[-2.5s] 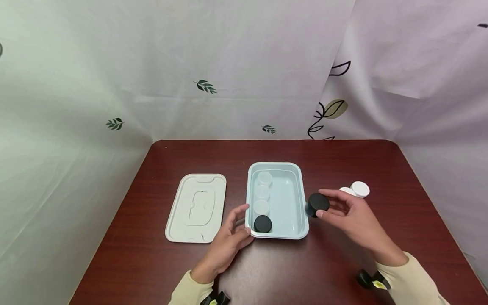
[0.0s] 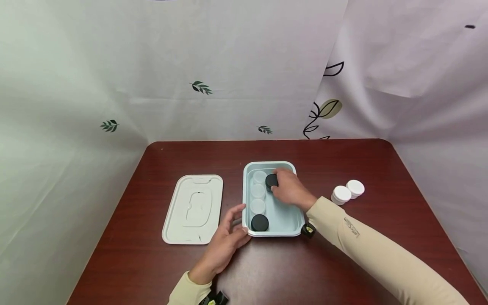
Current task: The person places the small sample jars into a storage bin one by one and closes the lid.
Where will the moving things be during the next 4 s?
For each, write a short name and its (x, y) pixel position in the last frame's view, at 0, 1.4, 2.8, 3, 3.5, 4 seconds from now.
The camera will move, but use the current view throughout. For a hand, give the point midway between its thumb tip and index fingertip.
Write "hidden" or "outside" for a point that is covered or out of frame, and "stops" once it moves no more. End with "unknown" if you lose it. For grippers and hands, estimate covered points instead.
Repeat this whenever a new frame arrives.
right hand: (270, 179) (267, 176) (359, 173) (365, 176) (358, 189) (356, 190)

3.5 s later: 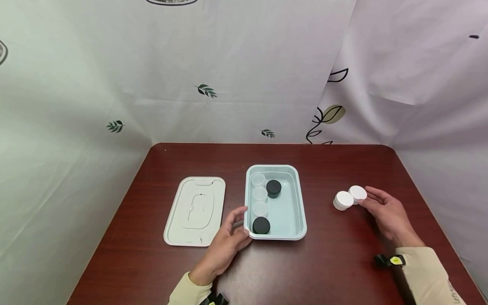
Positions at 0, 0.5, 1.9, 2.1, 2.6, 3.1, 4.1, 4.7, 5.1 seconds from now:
small white jar: (357, 194) (356, 194) (317, 176) (306, 179) (284, 186) (276, 191) (273, 198) (273, 200) (271, 202)
right hand: (361, 195) (359, 195) (320, 176) (307, 179) (284, 186) (276, 191) (272, 197) (272, 202) (272, 203)

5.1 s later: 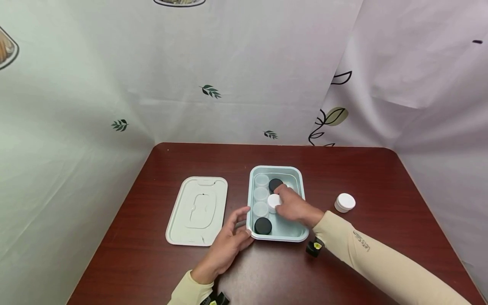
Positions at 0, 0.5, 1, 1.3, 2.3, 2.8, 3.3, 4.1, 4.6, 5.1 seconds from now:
small white jar: (345, 202) (345, 202) (345, 202) (345, 202) (345, 202) (344, 202) (344, 203) (344, 201) (338, 193) (322, 188)
right hand: (274, 203) (273, 200) (276, 190) (283, 183) (348, 182) (347, 197) (346, 202) (343, 200) (338, 191) (321, 186)

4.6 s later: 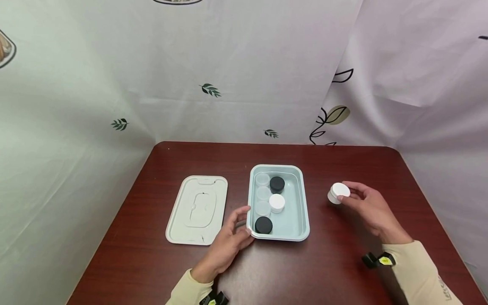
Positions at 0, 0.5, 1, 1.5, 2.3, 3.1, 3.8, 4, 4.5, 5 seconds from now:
small white jar: (339, 193) (322, 187) (302, 193) (291, 204) (280, 214) (278, 217) stops
left hand: (247, 221) (247, 221) (247, 221) (247, 221) (247, 221) (247, 221) (248, 221) (248, 221) (248, 221) (237, 217)
right hand: (339, 191) (322, 185) (300, 192) (288, 204) (277, 216) (275, 220) (276, 220) (276, 218) (277, 215) (269, 207)

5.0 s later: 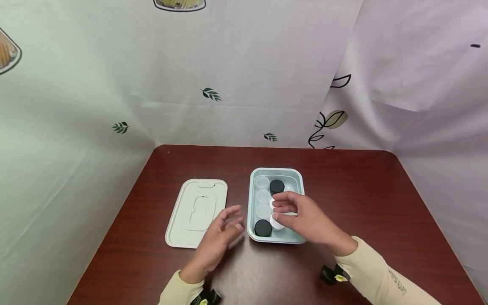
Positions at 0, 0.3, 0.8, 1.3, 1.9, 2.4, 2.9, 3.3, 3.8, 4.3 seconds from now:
white storage bin lid: (197, 213) (197, 213) (197, 213) (197, 213) (197, 215) (196, 216) (191, 210) (204, 197) (238, 188) (260, 192)
left hand: (237, 219) (215, 213) (172, 214) (158, 225) (161, 229) (161, 232) (156, 229) (168, 216) (200, 204) (225, 209)
right hand: (269, 210) (250, 219) (220, 235) (210, 237) (214, 234) (213, 234) (209, 231) (226, 218) (263, 192) (288, 174)

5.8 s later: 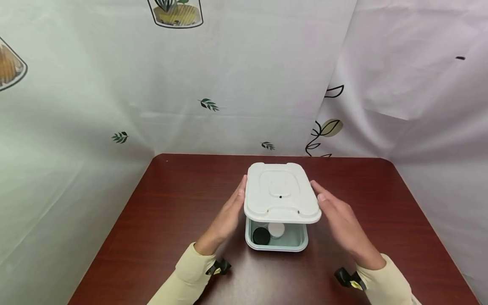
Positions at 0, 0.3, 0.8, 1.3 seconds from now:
white storage bin lid: (281, 191) (278, 202) (276, 211) (276, 213)
left hand: (241, 184) (243, 194) (244, 205) (245, 208)
right hand: (313, 190) (306, 205) (299, 220) (296, 224)

